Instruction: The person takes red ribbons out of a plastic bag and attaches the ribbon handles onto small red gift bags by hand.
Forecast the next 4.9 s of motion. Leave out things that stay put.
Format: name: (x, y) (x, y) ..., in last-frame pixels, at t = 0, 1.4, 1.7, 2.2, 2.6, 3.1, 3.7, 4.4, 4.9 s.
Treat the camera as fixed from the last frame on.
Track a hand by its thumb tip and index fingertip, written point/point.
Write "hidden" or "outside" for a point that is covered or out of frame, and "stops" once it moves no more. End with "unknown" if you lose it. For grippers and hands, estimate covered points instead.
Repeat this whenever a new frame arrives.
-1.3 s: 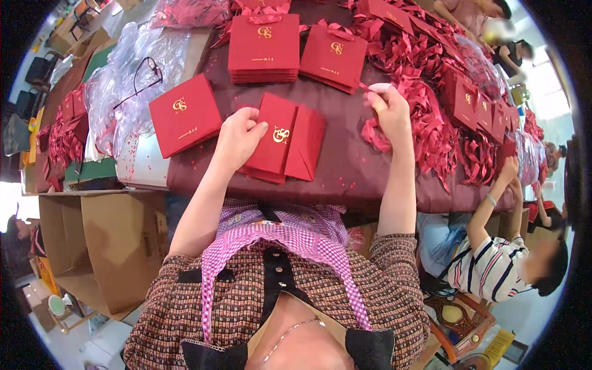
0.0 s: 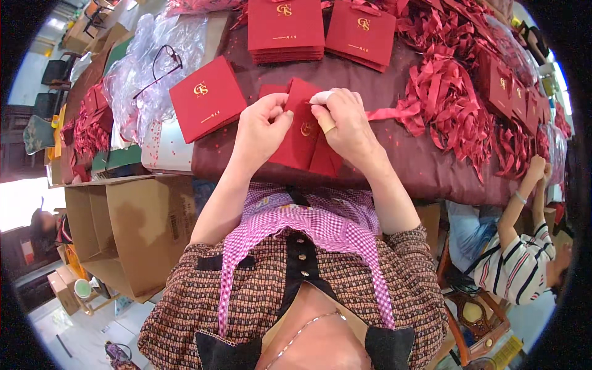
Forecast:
small red gift bag with gold logo: (307, 131) (315, 138) (314, 141) (321, 149) (320, 146) (318, 126) (316, 122) (317, 115) (326, 109)
red satin ribbon: (384, 114) (396, 131) (393, 135) (339, 135) (318, 109) (331, 108) (352, 113) (333, 98) (322, 93)
left hand: (289, 112)/(286, 100) (292, 114)/(296, 99) (297, 110)/(300, 99) (300, 111)/(299, 111) (247, 82)/(249, 80) (292, 116)/(284, 114) (286, 106)/(276, 112) (285, 109)/(287, 106) (292, 125)/(301, 109)
right hand: (315, 109)/(317, 103) (315, 105)/(319, 105) (313, 114)/(318, 111) (321, 100)/(310, 87) (336, 100)/(328, 92) (350, 95)/(352, 78) (395, 141)/(391, 123) (370, 130)/(361, 118) (313, 132)/(315, 125)

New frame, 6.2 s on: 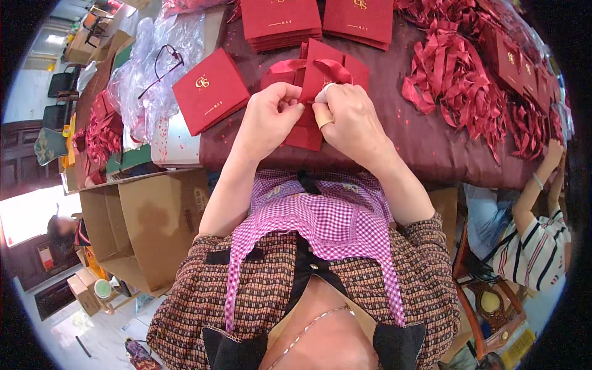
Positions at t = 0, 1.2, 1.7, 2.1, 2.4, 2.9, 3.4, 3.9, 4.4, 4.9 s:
small red gift bag with gold logo: (331, 81) (327, 125) (334, 157) (336, 149) (321, 156) (322, 116) (319, 116) (316, 120) (315, 130) (318, 124)
red satin ribbon: (328, 67) (297, 80) (287, 108) (323, 104) (317, 97) hidden hidden hidden hidden hidden
red satin ribbon: hidden hidden hidden hidden hidden (413, 79) (400, 84) (384, 93) stops
left hand: (300, 106)/(300, 95) (302, 115)/(305, 110) (251, 71)/(265, 74) (291, 112)/(304, 100) (308, 112)/(318, 95) (291, 89)/(292, 82) (292, 91)/(294, 83) (298, 97)/(297, 85) (299, 100)/(303, 88) (298, 94)/(301, 81)
right hand: (319, 105)/(326, 104) (327, 105)/(322, 93) (336, 136)/(337, 133) (342, 106)/(344, 105) (330, 105)/(321, 103) (405, 81)/(411, 79) (354, 86)/(356, 75) (320, 93)/(324, 88) (319, 95)/(323, 94) (319, 94)/(324, 89)

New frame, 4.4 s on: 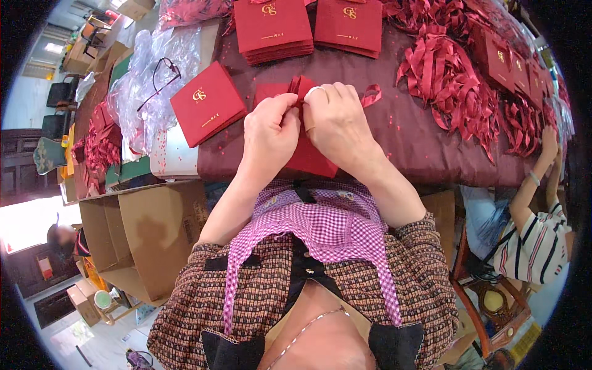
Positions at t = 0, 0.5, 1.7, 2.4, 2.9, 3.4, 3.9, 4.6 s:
small red gift bag with gold logo: (308, 139) (311, 133) (318, 140) (307, 130) (312, 112) (319, 105) (323, 106) (328, 100)
red satin ribbon: hidden hidden (273, 97) (273, 93) (266, 88) (273, 86) (276, 85) (284, 82)
red satin ribbon: (370, 96) (371, 98) (311, 104) (331, 91) (336, 74) (330, 96) (321, 94) (326, 83)
left hand: (292, 110)/(295, 99) (291, 105)/(294, 92) (286, 124)/(282, 117) (272, 113)/(268, 114) (275, 102)/(274, 106) (286, 112)/(288, 97) (291, 117)/(291, 106) (296, 117)/(297, 108)
right hand: (312, 105)/(315, 104) (311, 104)/(316, 99) (326, 90)/(319, 81) (364, 95)/(359, 86) (412, 89)/(401, 70) (370, 108)/(363, 103) (334, 127)/(329, 121) (315, 121)/(323, 120)

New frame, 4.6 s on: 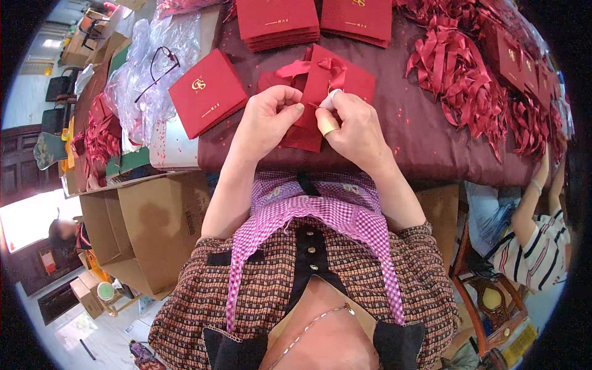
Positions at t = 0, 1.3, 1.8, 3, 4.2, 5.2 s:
small red gift bag with gold logo: (335, 91) (331, 88) (332, 159) (323, 124) (361, 8) (365, 6)
red satin ribbon: (289, 70) (291, 77) (307, 104) (292, 73) hidden hidden
red satin ribbon: (333, 72) (332, 69) (340, 166) (316, 83) outside outside
small red gift bag with gold logo: (300, 135) (300, 135) (300, 135) (300, 135) (300, 135) (299, 117)
left hand: (301, 107)/(302, 98) (302, 113)/(306, 103) (306, 136)/(310, 133) (292, 85)/(304, 84) (274, 127)/(257, 115) (318, 122)/(333, 99)
right hand: (321, 112)/(329, 111) (324, 114)/(331, 110) (327, 136)/(331, 125) (352, 179)/(328, 116) (373, 30)/(364, 11) (405, 79)/(404, 74)

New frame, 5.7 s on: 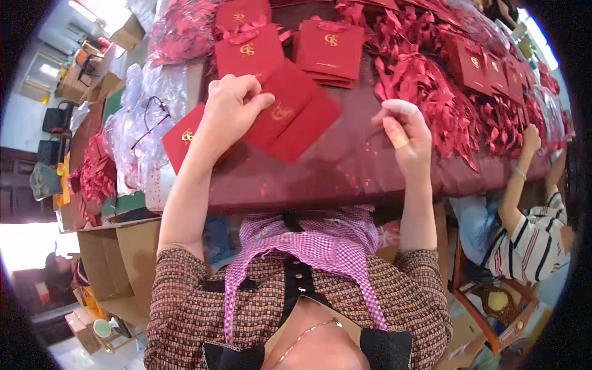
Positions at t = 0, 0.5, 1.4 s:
small red gift bag with gold logo: (289, 111) (279, 145) (265, 163)
red satin ribbon: (381, 111) (376, 131) (354, 132)
left hand: (269, 102)/(254, 100) (260, 128)/(259, 123) (265, 147)/(263, 132)
right hand: (385, 120)/(383, 107) (312, 142)/(311, 131) (283, 139)/(285, 134)

